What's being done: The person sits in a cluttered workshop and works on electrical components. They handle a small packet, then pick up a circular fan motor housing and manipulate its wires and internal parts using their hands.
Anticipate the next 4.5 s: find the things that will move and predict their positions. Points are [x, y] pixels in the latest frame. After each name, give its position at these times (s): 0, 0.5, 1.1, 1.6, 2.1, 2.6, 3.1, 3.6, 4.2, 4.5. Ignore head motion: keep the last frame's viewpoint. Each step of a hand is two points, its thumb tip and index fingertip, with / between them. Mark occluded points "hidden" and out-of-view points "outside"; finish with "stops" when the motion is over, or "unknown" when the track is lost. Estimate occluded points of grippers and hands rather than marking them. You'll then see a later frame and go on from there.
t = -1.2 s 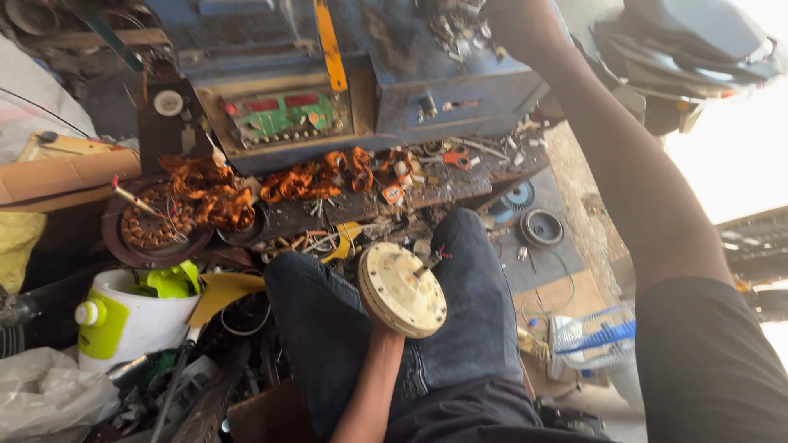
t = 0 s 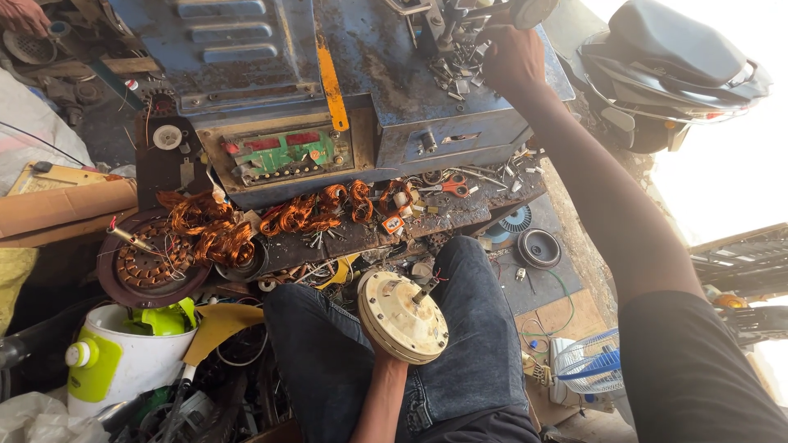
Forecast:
cream circular fan motor housing: [403, 315] [404, 313] [405, 313] [427, 312] [428, 308] [424, 298] stops
left hand: [368, 308]/[382, 285] [374, 307]/[384, 282] [368, 303]/[386, 281] [393, 291]/[416, 271] [391, 290]/[415, 269] [396, 286]/[420, 266] stops
right hand: [493, 46]/[481, 44] [479, 55]/[480, 50] [485, 54]/[486, 50] unknown

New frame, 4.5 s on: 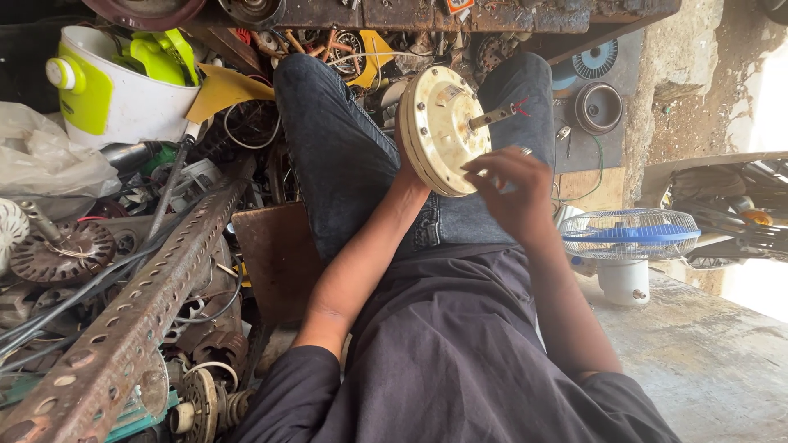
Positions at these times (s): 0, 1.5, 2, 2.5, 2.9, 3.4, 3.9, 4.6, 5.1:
cream circular fan motor housing: [443, 130] [440, 126] [443, 128] [423, 133] [426, 138] [460, 142] [543, 149] [683, 141] [675, 108]
left hand: [408, 102]/[445, 84] [402, 100]/[431, 79] [410, 98]/[438, 81] [422, 96]/[449, 86] [436, 108]/[461, 100] [439, 110]/[462, 102] [503, 101]/[514, 93] outside outside

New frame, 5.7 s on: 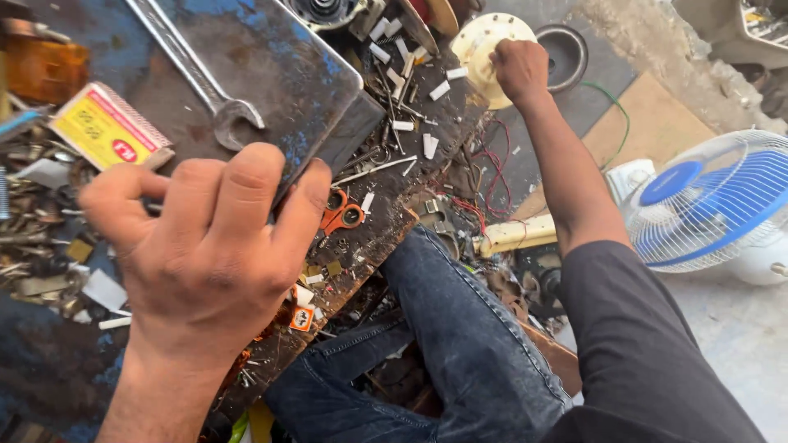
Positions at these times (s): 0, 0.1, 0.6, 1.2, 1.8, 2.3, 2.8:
cream circular fan motor housing: [492, 58] [494, 60] [460, 132] stops
left hand: [291, 184]/[310, 171] [295, 175]/[313, 169] [366, 244]/[345, 245] outside [356, 420]/[329, 387] [340, 355]/[311, 331] [299, 383]/[291, 354]
right hand: [491, 57]/[501, 59] [490, 59]/[499, 49] [606, 159]/[542, 146] outside/[306, 431] [346, 435]/[329, 394] [310, 248]/[308, 191] [304, 418]/[309, 401]

